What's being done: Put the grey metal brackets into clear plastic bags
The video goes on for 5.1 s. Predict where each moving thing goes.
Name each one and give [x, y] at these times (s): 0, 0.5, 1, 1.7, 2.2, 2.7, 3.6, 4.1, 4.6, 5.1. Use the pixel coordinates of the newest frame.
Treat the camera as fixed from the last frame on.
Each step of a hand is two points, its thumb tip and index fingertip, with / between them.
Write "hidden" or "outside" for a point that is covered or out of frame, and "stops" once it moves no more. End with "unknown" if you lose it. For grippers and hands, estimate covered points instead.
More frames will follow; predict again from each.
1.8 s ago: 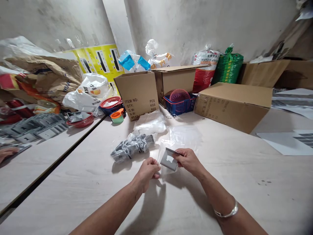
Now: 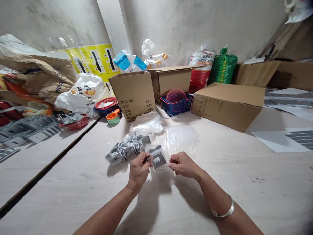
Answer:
grey metal bracket: [157, 158] [162, 163] [165, 164] [167, 169] [164, 161] [160, 172] [157, 164] [157, 165] [155, 143] [145, 147]
small clear plastic bag: [159, 160] [163, 163] [165, 164] [166, 166] [163, 160] [160, 167] [158, 162] [158, 164] [155, 141] [146, 146]
left hand: [151, 158]/[152, 160] [158, 166]/[160, 169] [160, 166]/[161, 170] [155, 163]/[155, 163] [152, 157]/[151, 161] [163, 177]/[164, 176] [159, 167]/[153, 160] [157, 171]/[153, 158] [135, 137]/[133, 135] [138, 140]/[135, 138]
right hand: [171, 165]/[175, 169] [170, 159]/[177, 161] [172, 162]/[173, 163] [174, 164]/[178, 165] [173, 157]/[174, 160] [168, 169]/[166, 171] [161, 167]/[155, 167] [162, 166]/[156, 166] [149, 144]/[149, 141] [140, 154]/[141, 143]

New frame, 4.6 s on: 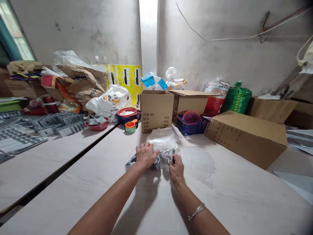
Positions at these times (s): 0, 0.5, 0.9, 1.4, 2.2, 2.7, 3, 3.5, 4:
grey metal bracket: [173, 159] [161, 161] [166, 155] stops
small clear plastic bag: [173, 158] [162, 160] [167, 155] stops
left hand: [158, 150]/[155, 146] [159, 153]/[155, 150] [160, 154]/[155, 149] [180, 166]/[177, 155] [200, 185]/[197, 177] [205, 191]/[199, 176] stops
right hand: [170, 160]/[169, 156] [157, 168]/[159, 157] [165, 172]/[165, 160] [200, 170]/[199, 167] [201, 170]/[200, 172] [201, 167]/[199, 165] [204, 167]/[203, 168] [210, 166]/[208, 164] [212, 167]/[210, 171]

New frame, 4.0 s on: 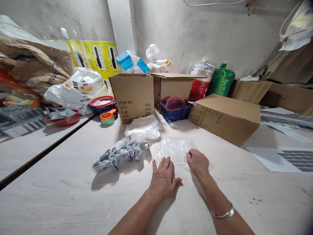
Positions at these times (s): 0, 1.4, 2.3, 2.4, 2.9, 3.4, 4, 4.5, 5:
flat empty clear plastic bags: [175, 149] [172, 149] [167, 151] [165, 152] [164, 152] [166, 153] [167, 150] [165, 150] [161, 152]
left hand: [180, 179]/[175, 163] [165, 165]/[162, 162] [153, 152]/[164, 161] [156, 153]/[165, 163] [164, 160]/[160, 164] [166, 161]/[162, 167] [161, 164]/[164, 159] [159, 161]/[159, 165] [158, 161]/[157, 164]
right hand: [190, 153]/[189, 157] [174, 164]/[170, 160] [176, 160]/[171, 159] [175, 161]/[170, 160] [170, 166]/[169, 158] [175, 158]/[175, 161] [173, 160]/[174, 163] [174, 162]/[170, 160] [174, 162]/[169, 163]

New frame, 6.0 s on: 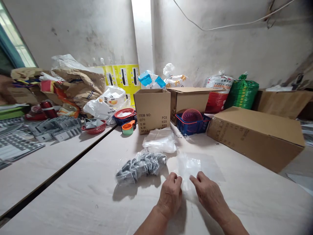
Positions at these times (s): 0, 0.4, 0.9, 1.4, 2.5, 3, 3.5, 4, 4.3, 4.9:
flat empty clear plastic bags: [188, 174] [188, 176] [187, 173] [187, 173] [183, 171] [186, 172] [182, 182] [181, 188] [180, 186] [180, 183]
left hand: [176, 186]/[182, 184] [176, 181]/[179, 184] [175, 182]/[178, 185] [174, 182]/[178, 185] [172, 177]/[176, 178] [174, 184]/[178, 185] [171, 198]/[172, 199] [171, 197]/[172, 196] stops
right hand: [202, 184]/[192, 180] [199, 185]/[190, 182] [201, 186]/[193, 184] [200, 185]/[197, 190] [198, 179]/[194, 173] [196, 186]/[189, 183] [191, 204]/[188, 200] [196, 208]/[186, 201] [192, 206]/[188, 202] [191, 205]/[193, 203]

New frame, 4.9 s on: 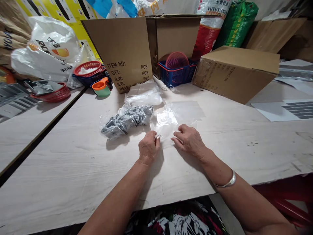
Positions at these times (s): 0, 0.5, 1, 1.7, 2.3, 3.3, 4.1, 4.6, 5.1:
right hand: [175, 138]/[177, 137] [176, 134]/[178, 130] [178, 133]/[179, 132] [185, 134]/[180, 131] [179, 136]/[173, 135] [177, 136]/[172, 136] [178, 135]/[175, 137] [181, 135]/[172, 131] [183, 136]/[172, 133]

